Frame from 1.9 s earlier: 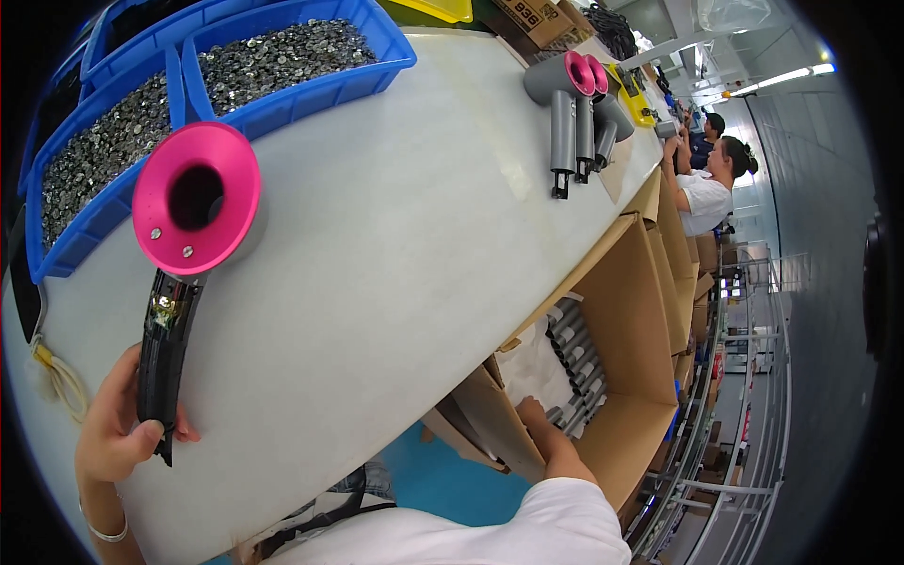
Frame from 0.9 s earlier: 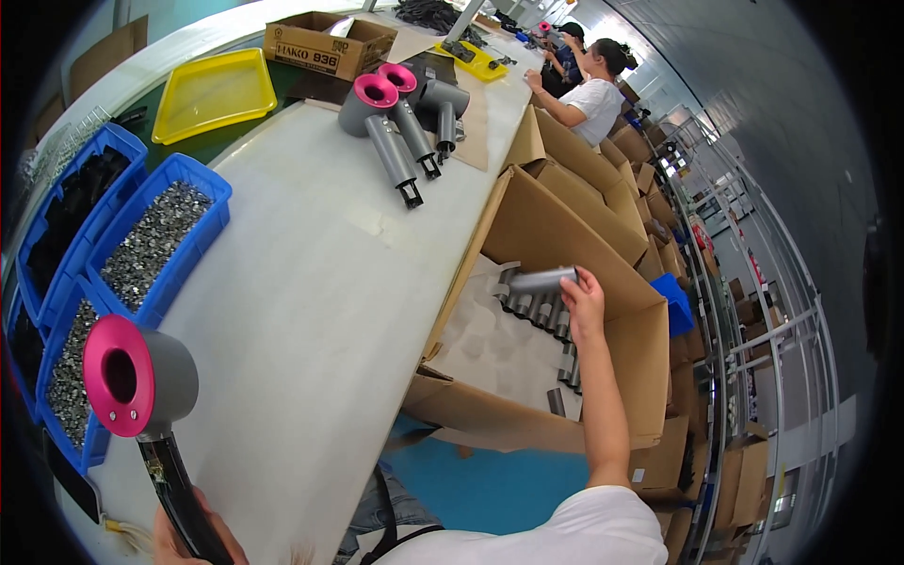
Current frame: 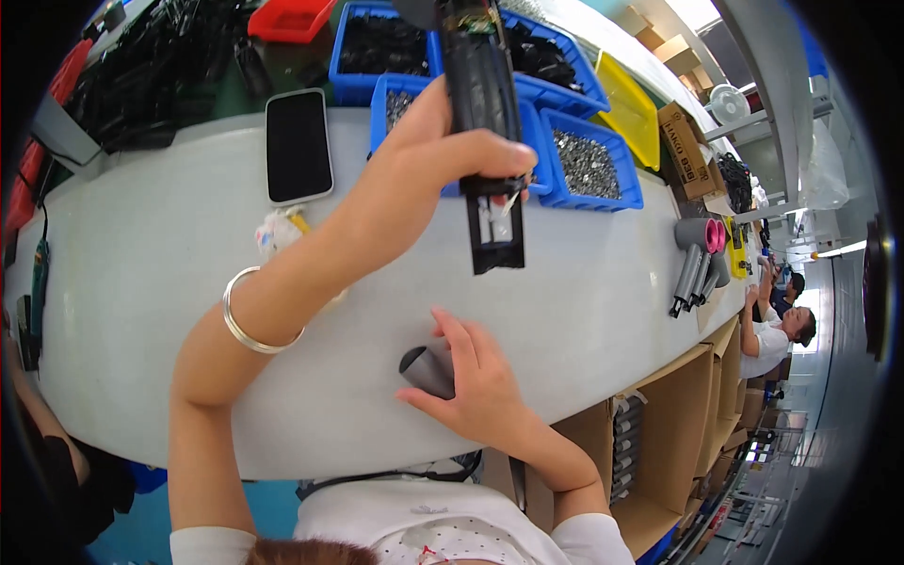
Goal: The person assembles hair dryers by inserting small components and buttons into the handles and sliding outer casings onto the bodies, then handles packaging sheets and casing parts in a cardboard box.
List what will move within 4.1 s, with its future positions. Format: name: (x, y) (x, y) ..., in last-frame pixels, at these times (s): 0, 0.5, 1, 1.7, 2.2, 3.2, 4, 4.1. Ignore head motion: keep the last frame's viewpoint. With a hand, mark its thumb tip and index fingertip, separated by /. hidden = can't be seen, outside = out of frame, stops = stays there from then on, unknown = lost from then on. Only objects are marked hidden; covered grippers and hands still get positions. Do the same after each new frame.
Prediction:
grey hair dryer with pink ring: (475, 56) (500, 82) (414, 164) (438, 243) (461, 228) (495, 233) (462, 277) (457, 276)
grey tubular handle casing: (431, 371) (509, 318) (474, 337) (454, 386) (458, 361) (470, 360) (414, 378) (410, 378)
left hand: (508, 153)/(505, 123) (549, 206)/(526, 152) outside outside/(492, 29) (379, 82)/(428, 53) (497, 284)/(503, 262) (449, 310)/(459, 295) (440, 310)/(450, 286)
right hand: (409, 387)/(434, 320) (465, 330)/(501, 297) (439, 334)/(471, 290) (408, 411)/(414, 359) (426, 355)/(455, 313) outside/(545, 546) (586, 442)/(626, 416) (594, 350)/(610, 343)

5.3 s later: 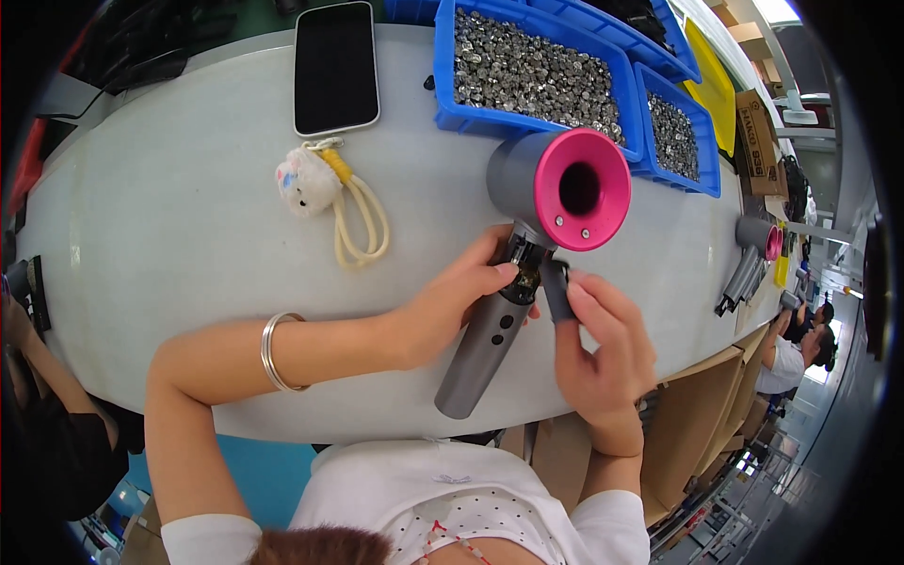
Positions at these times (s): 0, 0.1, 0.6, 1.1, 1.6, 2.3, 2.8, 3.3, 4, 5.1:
grey hair dryer with pink ring: (544, 226) (543, 225) (536, 221) (547, 225) (545, 221) (541, 222) (544, 221) (569, 286) (546, 324) (520, 254)
grey tubular handle casing: (480, 356) (479, 359) (470, 360) (473, 369) (459, 366) (461, 368) (479, 361) (548, 383) (522, 370) (484, 334)
curved black plastic cover: (557, 290) (532, 272) (518, 255) (528, 265) (523, 262) (520, 260) (517, 258) (555, 337) hidden hidden
left hand: (511, 263)/(529, 233) (511, 263)/(527, 232) (526, 281)/(531, 241) (544, 289)/(539, 252) (536, 285)/(533, 248) (534, 285)/(535, 250) (521, 269)/(529, 238) (552, 143)/(558, 148) (622, 240)/(608, 237) (552, 208)/(580, 184)
right hand: (567, 300)/(580, 282) (553, 290)/(560, 269) (548, 321)/(569, 270) outside outside (674, 163)/(682, 130) (530, 302)/(541, 266) (510, 384)/(544, 336) (478, 363)/(490, 333) (624, 93)/(608, 116)

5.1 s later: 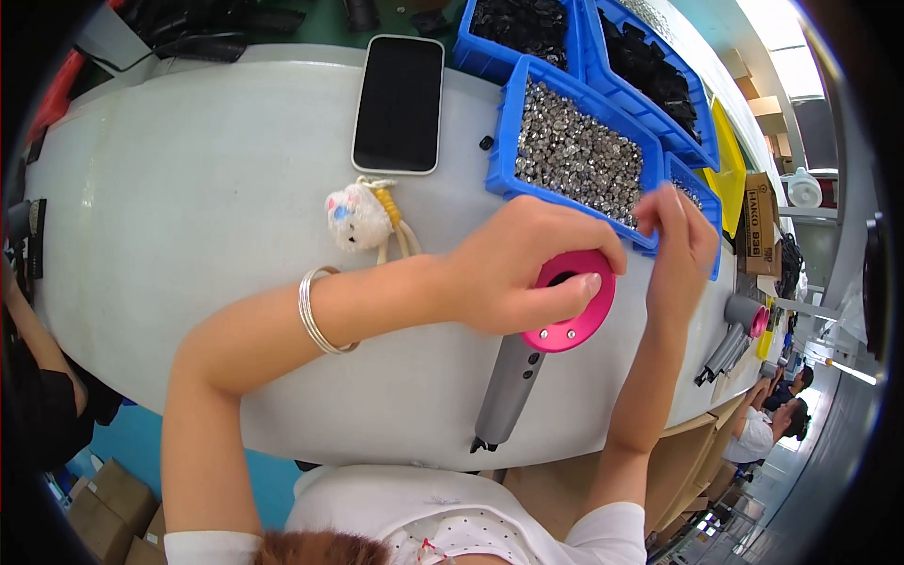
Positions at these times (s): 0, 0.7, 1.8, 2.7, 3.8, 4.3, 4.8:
grey hair dryer with pink ring: (551, 328) (549, 329) (558, 329) (576, 338) (574, 332) stops
grey tubular handle casing: (508, 391) (518, 391) (505, 386) (582, 397) (589, 367) (583, 367) (568, 362)
small silver button: hidden (582, 378) (539, 358) (555, 359) (582, 356) (585, 353) (577, 353)
small silver button: hidden hidden hidden (680, 237) (614, 359) (587, 366) hidden
left hand: (588, 295)/(610, 274) (588, 281)/(611, 266) (600, 289)/(614, 271) (578, 282)/(596, 266) (589, 264)/(591, 261) (590, 264)/(593, 255) (598, 260)/(595, 252)
right hand: (660, 193)/(640, 209) (586, 378)/(564, 383) (538, 389)/(545, 360) (680, 236)/(685, 225) (623, 364)/(616, 350) (579, 369)/(593, 358) (562, 373)/(575, 354)

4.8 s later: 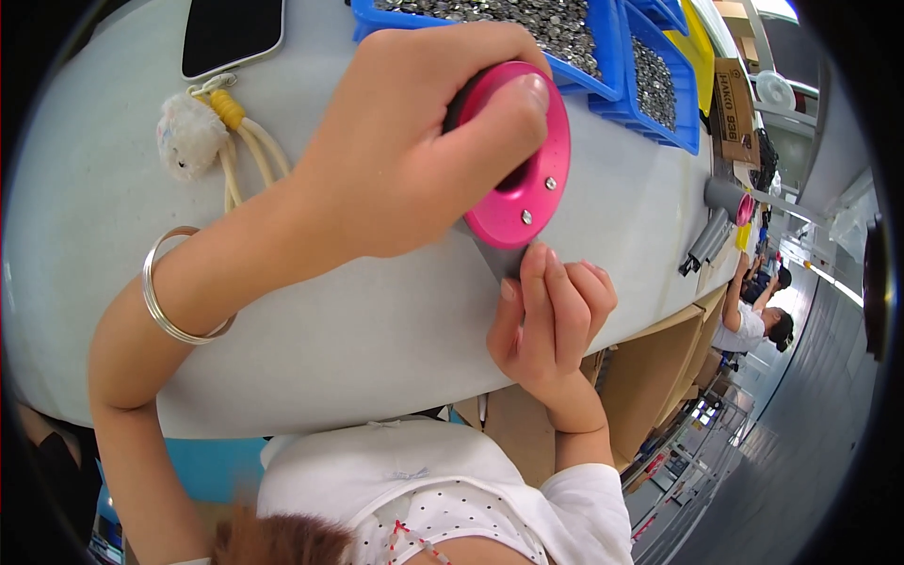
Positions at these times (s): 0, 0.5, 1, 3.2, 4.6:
grey hair dryer with pink ring: (508, 209) (503, 210) (404, 183) (720, 198) (720, 198)
grey tubular handle casing: (506, 266) (520, 283) (469, 268) (700, 238) (700, 238)
small silver button: (527, 247) (520, 248) (497, 242) hidden hidden
grey hair dryer with pink ring: hidden hidden hidden (72, 222) (556, 186)
left hand: (531, 95)/(529, 98) (505, 104)/(517, 105) (485, 104)/(500, 103) (120, 341)/(95, 274) (378, 238)/(420, 255)
right hand: (518, 275)/(530, 248) (521, 252)/(494, 226) (491, 253)/(467, 221) (606, 299)/(625, 298) (421, 303)/(441, 267)

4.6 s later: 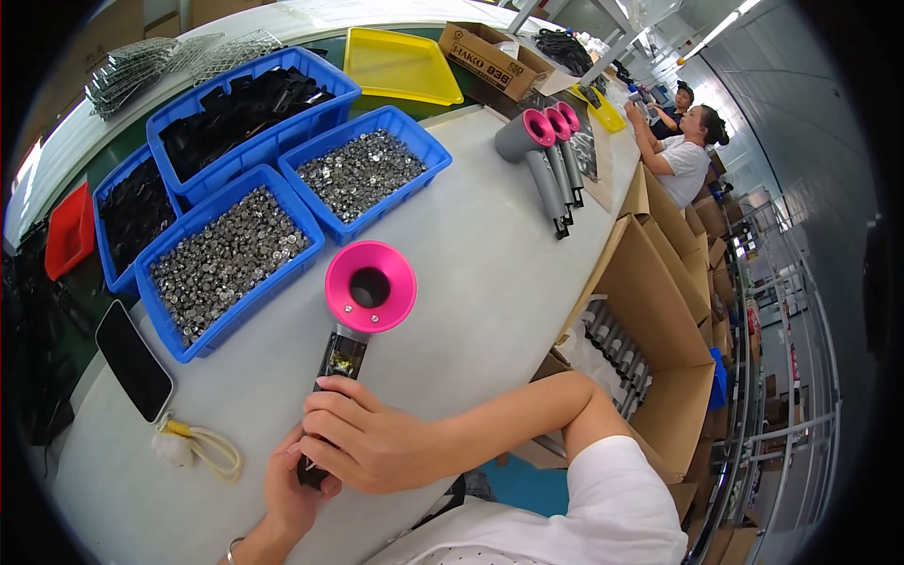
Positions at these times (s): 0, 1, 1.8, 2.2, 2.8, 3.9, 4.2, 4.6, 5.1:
grey hair dryer with pink ring: (356, 325) (356, 321) (349, 331) (337, 345) (294, 348) (174, 337) (210, 323) (197, 327) (322, 316)
grey tubular handle casing: hidden hidden hidden hidden hidden hidden (605, 445) (582, 422) (637, 292)
white packaging sheet: (586, 360) (586, 360) (586, 360) (586, 360) (586, 360) (565, 365) stops
left hand: (293, 442)/(328, 430) (302, 446)/(327, 429) (350, 456)/(322, 395) (344, 458)/(330, 417) (291, 447)/(284, 415) (188, 500)/(203, 480) (221, 480)/(225, 446) (207, 455)/(210, 434) (358, 457)/(329, 399)
right hand: (330, 462)/(313, 441) (337, 450)/(326, 444) (370, 432)/(373, 428) (343, 443)/(331, 438) (612, 304)/(615, 299) (568, 358)/(569, 359) (604, 443)/(612, 439) (576, 421)/(586, 411) (648, 293)/(636, 275)

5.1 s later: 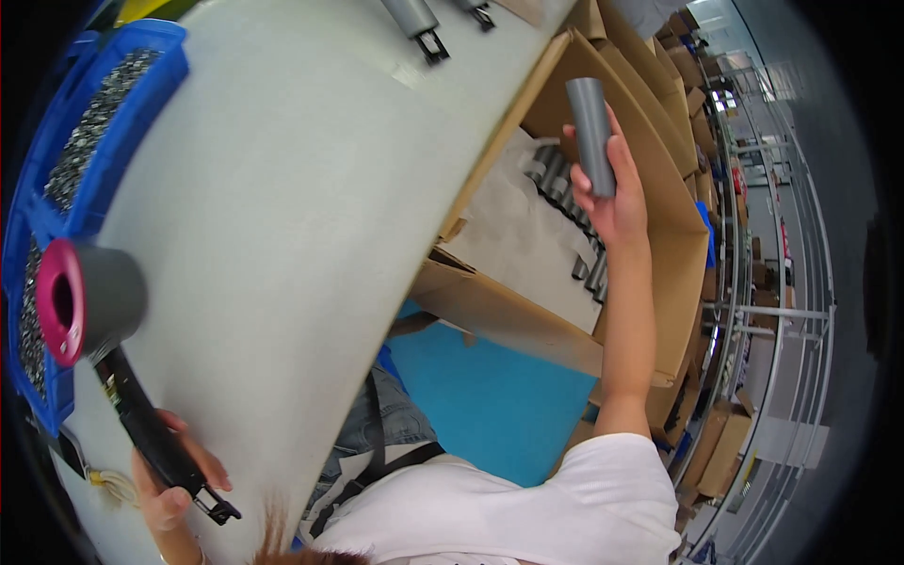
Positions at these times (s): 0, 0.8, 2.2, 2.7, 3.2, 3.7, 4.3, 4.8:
grey hair dryer with pink ring: (102, 339) hidden hidden (54, 409) (130, 404) (129, 403) (128, 387) (113, 363)
grey tubular handle casing: (592, 137) (148, 450) (175, 505) (166, 493) (213, 508) (222, 510) (227, 495) (249, 452)
left hand: (180, 498)/(162, 412) (62, 470)/(39, 387) unknown
right hand: (611, 139)/(587, 111) (143, 475)/(112, 410) (186, 531)/(151, 483) (174, 474)/(118, 423) unknown

